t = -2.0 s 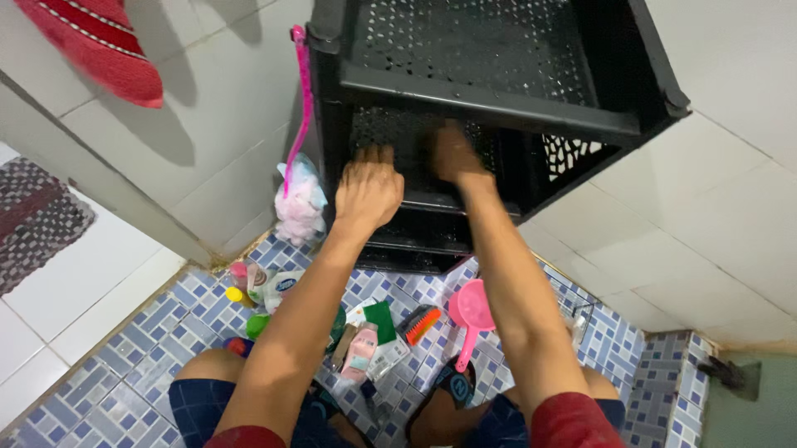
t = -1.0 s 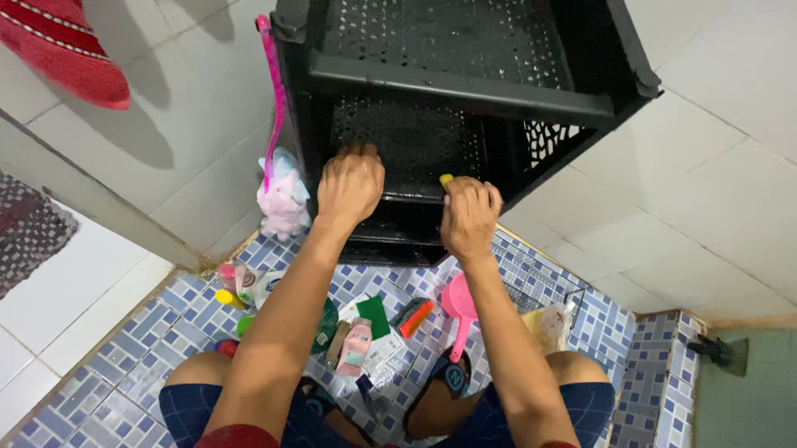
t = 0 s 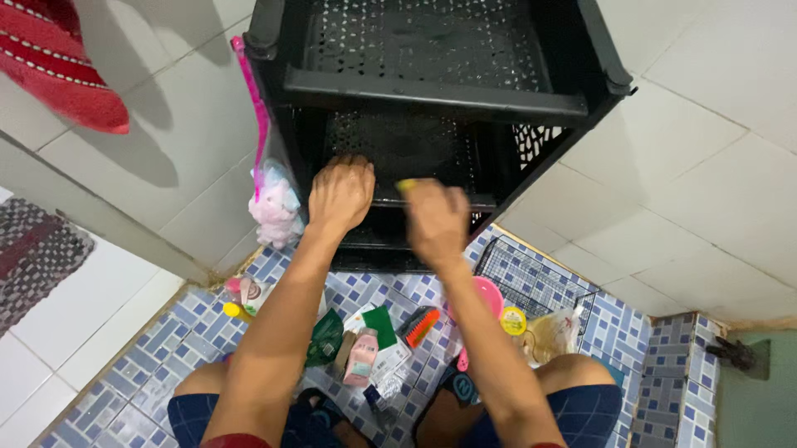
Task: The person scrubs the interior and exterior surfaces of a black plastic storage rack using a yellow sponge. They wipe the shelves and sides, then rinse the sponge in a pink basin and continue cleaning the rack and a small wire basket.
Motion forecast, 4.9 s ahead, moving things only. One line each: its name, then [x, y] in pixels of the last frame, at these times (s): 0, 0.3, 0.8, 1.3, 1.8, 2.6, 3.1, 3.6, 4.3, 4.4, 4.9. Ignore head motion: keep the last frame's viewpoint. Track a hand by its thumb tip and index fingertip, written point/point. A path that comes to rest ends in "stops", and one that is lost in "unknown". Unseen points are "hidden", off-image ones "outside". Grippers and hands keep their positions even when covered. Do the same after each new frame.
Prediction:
yellow sponge: [406, 187] [421, 186] [434, 155] [443, 131] [403, 141] [337, 158] [342, 154] [347, 150] hidden hidden hidden
left hand: [370, 167]/[362, 174] [371, 168]/[361, 172] [369, 166]/[361, 171] [372, 175]/[367, 173] [366, 180]/[363, 176] [368, 208]/[362, 197] [367, 207]/[360, 181] [375, 206]/[366, 179] [379, 204]/[365, 180] [379, 205]/[365, 181] [382, 205]/[368, 189]
right hand: [416, 207]/[410, 186] [416, 205]/[416, 182] [403, 135]/[404, 97] [437, 152]/[439, 121] [391, 150]/[385, 119] [334, 177]/[337, 167] [344, 110]/[348, 79] [359, 149]/[348, 128] [450, 95]/[453, 76] [459, 116]/[466, 96] [467, 193]/[476, 197]

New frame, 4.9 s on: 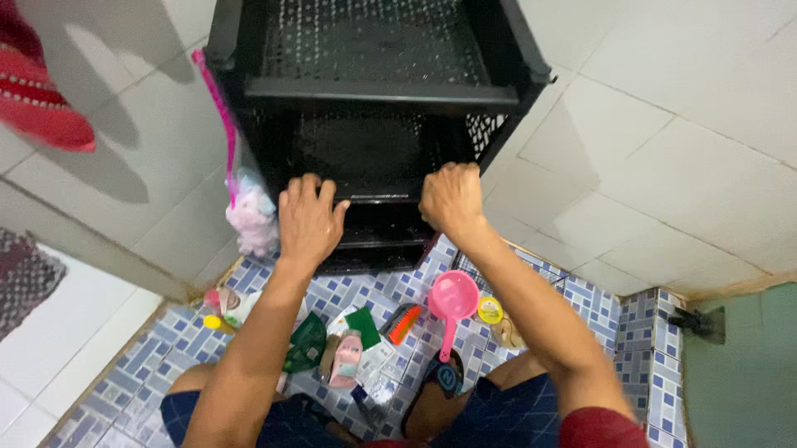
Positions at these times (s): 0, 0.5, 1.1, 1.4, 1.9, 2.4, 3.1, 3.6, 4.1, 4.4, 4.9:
yellow sponge: hidden [435, 187] [454, 195] [378, 196] [437, 226] [368, 229] hidden hidden hidden hidden hidden
left hand: [346, 205]/[331, 190] [341, 190]/[324, 191] [372, 203]/[349, 189] [367, 197]/[348, 189] [373, 201]/[348, 188] [373, 201]/[348, 188] [370, 200]/[346, 186] [373, 200]/[350, 183] [373, 199]/[349, 184] [378, 203]/[354, 182] [368, 200]/[360, 171]
right hand: [429, 189]/[438, 192] [420, 207]/[431, 181] [440, 214]/[448, 187] [375, 216]/[378, 186] [442, 226]/[453, 213] [362, 240]/[367, 232] [378, 203]/[382, 190] [379, 189]/[389, 174] [333, 212]/[333, 198] [378, 213]/[379, 199] [400, 215]/[401, 201]

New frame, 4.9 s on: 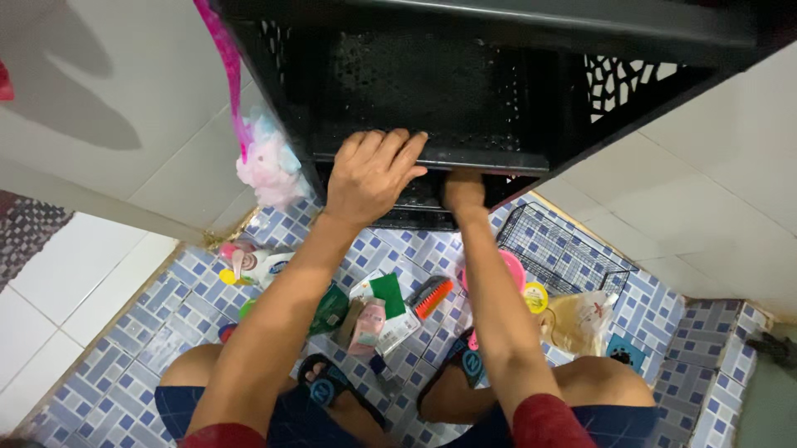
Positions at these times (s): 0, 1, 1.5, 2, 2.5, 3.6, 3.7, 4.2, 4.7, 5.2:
yellow sponge: hidden hidden hidden hidden [341, 196] [480, 148] [472, 146] [435, 137] [450, 142] [394, 147]
left hand: [426, 171]/[421, 132] [376, 214]/[368, 186] [383, 209]/[375, 184] [377, 206]/[365, 176] [376, 212]/[371, 182] [377, 208]/[367, 179] [376, 207]/[366, 177] [370, 210]/[358, 183] stops
right hand: [450, 178]/[453, 162] [369, 187]/[362, 176] [381, 164]/[380, 152] [390, 190]/[378, 178] [357, 211]/[342, 192] [484, 167]/[480, 136] [437, 162]/[436, 133] [429, 165]/[427, 148] [419, 171]/[432, 141] [383, 185]/[379, 172]

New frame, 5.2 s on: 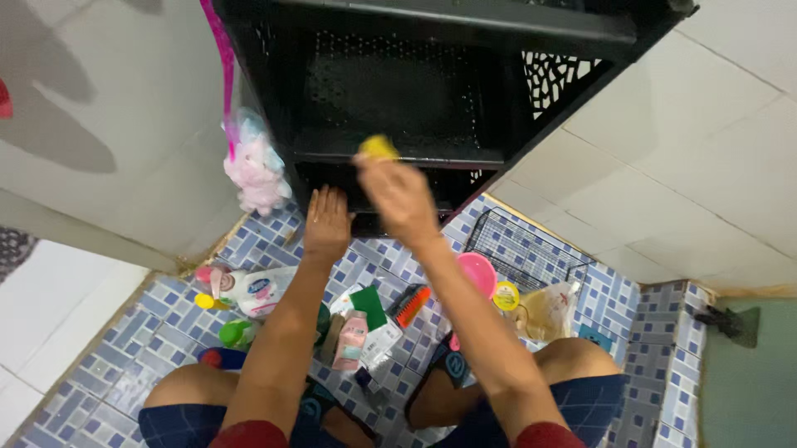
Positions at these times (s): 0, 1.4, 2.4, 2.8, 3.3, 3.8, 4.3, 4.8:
yellow sponge: [377, 149] [370, 192] hidden hidden hidden hidden hidden hidden
left hand: [354, 214]/[341, 190] [351, 217]/[348, 188] [360, 212]/[357, 190] [362, 210]/[353, 186] [361, 212]/[353, 191] [364, 213]/[357, 192] [363, 210]/[353, 186] [362, 212]/[351, 189]
right hand: [368, 185]/[364, 172] [363, 217]/[360, 198] [336, 165]/[338, 156] [392, 188]/[394, 181] [356, 188]/[356, 186] [359, 163]/[361, 149] [425, 145]/[430, 129] [403, 195]/[406, 187]

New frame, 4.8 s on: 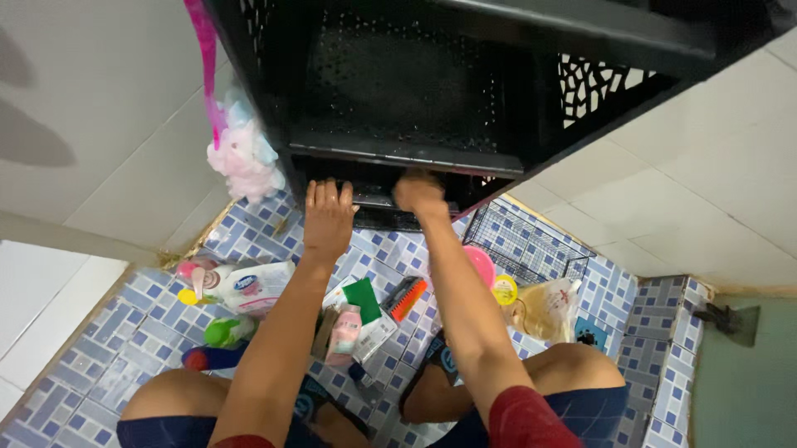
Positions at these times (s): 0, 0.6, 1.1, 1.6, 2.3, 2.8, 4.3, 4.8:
yellow sponge: hidden [448, 202] [373, 226] [394, 253] hidden hidden [425, 5] [398, 196]
left hand: [358, 208]/[346, 182] [362, 209]/[351, 184] [335, 225]/[336, 191] [364, 235]/[362, 202] [421, 292]/[417, 285] [426, 307]/[424, 296] [289, 99]/[246, 60] [287, 109]/[243, 74]
right hand: [402, 187]/[404, 178] [437, 220]/[438, 200] [381, 211]/[377, 197] [384, 230]/[387, 228] [399, 331]/[408, 341] [402, 315]/[396, 304] [430, 29]/outside [402, 208]/[399, 187]

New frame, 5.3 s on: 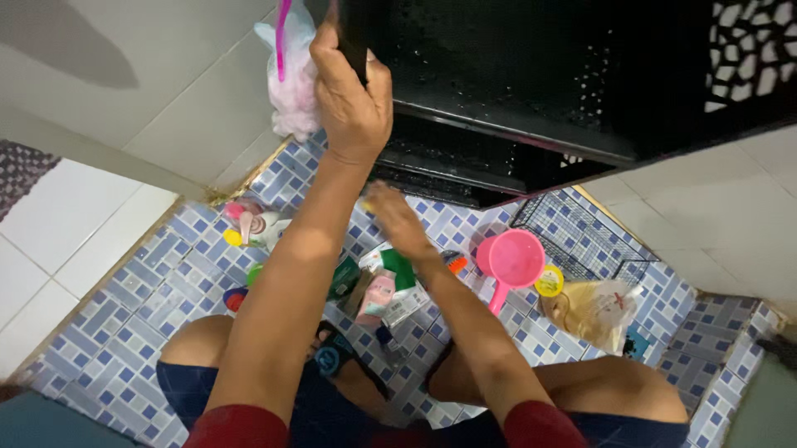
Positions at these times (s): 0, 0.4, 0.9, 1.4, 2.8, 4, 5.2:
yellow sponge: [367, 203] [414, 184] [461, 194] hidden hidden hidden [581, 154]
left hand: [369, 50]/[335, 6] [369, 57]/[334, 21] [401, 81]/[370, 54] [441, 149]/[425, 133] [446, 150]/[436, 130] [447, 156]/[439, 130] [429, 155]/[422, 143]
right hand: [385, 206]/[375, 187] [408, 200]/[413, 180] [462, 210]/[464, 191] [397, 177]/[397, 168] [410, 152]/[405, 141] [471, 196]/[474, 196] [542, 166]/[575, 159]

